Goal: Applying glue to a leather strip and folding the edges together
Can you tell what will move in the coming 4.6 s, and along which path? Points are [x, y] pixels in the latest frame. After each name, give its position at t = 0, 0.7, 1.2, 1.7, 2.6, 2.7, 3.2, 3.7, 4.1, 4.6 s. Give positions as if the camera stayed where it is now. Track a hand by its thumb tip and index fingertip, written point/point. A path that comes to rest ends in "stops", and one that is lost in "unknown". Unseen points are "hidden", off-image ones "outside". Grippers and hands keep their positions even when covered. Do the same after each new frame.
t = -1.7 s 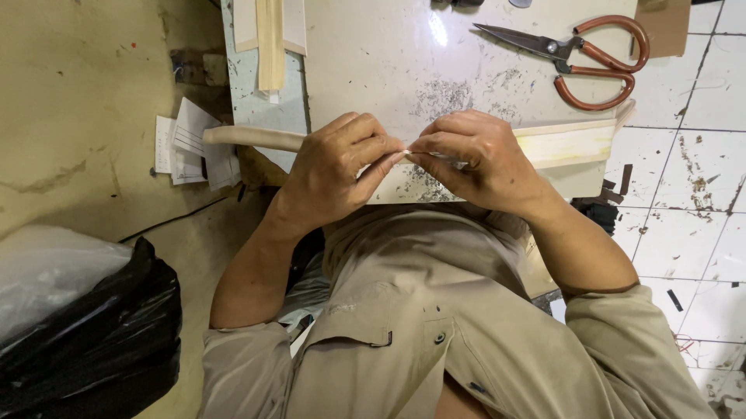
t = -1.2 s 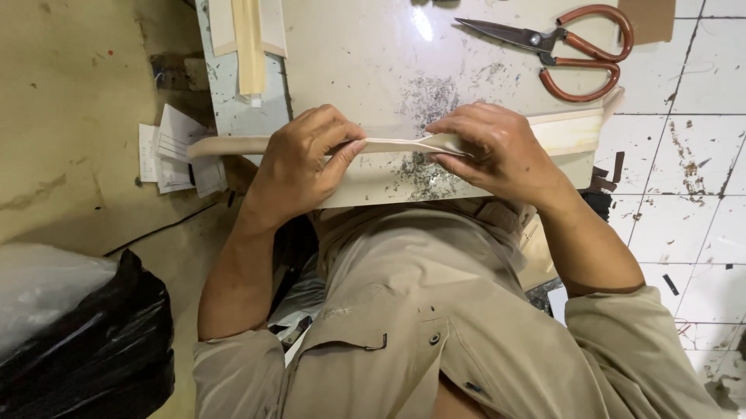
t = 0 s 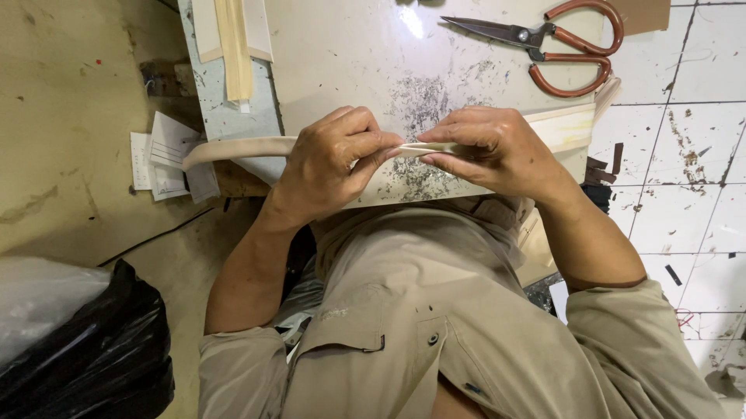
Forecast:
long beige leather strip: [410, 149] [411, 152] [410, 153] [403, 152] [393, 152] stops
left hand: [396, 146]/[400, 144] [395, 146]/[399, 147] [395, 149]/[398, 149] [394, 149]/[398, 151] [368, 147]/[369, 148] stops

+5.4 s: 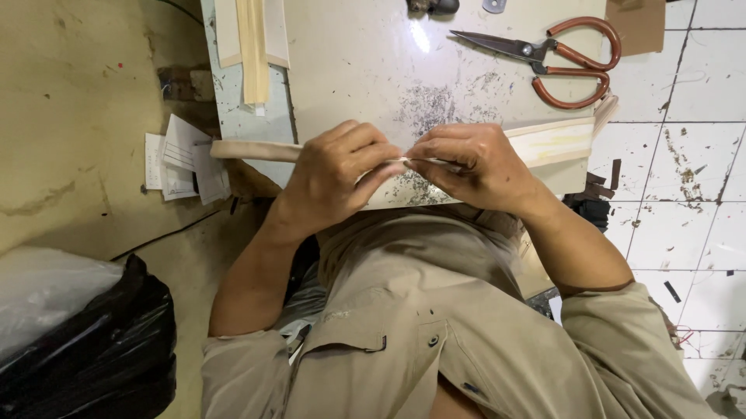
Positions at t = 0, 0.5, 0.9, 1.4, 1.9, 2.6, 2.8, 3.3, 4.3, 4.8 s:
left hand: [397, 166]/[396, 158] [377, 154]/[376, 153] [375, 151]/[375, 151] [374, 150]/[374, 150] [375, 151]/[374, 151] [374, 154]/[375, 157] [375, 157]/[375, 157] [388, 160]/[388, 159] [366, 150]/[366, 153] [365, 151]/[366, 154]
right hand: [415, 164]/[407, 164] [436, 162]/[431, 152] [440, 164]/[432, 151] [440, 161]/[429, 155] [440, 162]/[429, 158] [428, 162]/[421, 160] [425, 165]/[418, 163] [420, 169]/[416, 158] [435, 161]/[428, 154] [437, 162]/[427, 157]

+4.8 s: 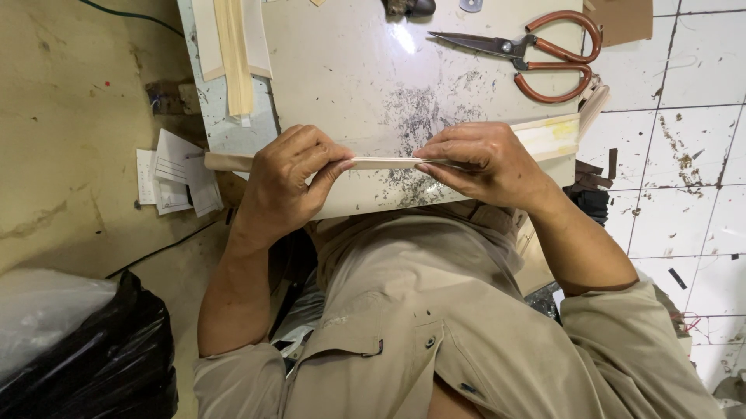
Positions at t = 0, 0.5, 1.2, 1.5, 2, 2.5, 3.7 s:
left hand: [349, 157]/[350, 160] [350, 158]/[350, 161] [363, 169]/[365, 164] [384, 166]/[383, 165] [358, 159]/[359, 163] stops
right hand: [420, 165]/[410, 160] [421, 165]/[413, 164] [405, 168]/[399, 167] [404, 173]/[398, 169] [417, 170]/[410, 158] [419, 169]/[409, 159] [406, 175]/[405, 164]

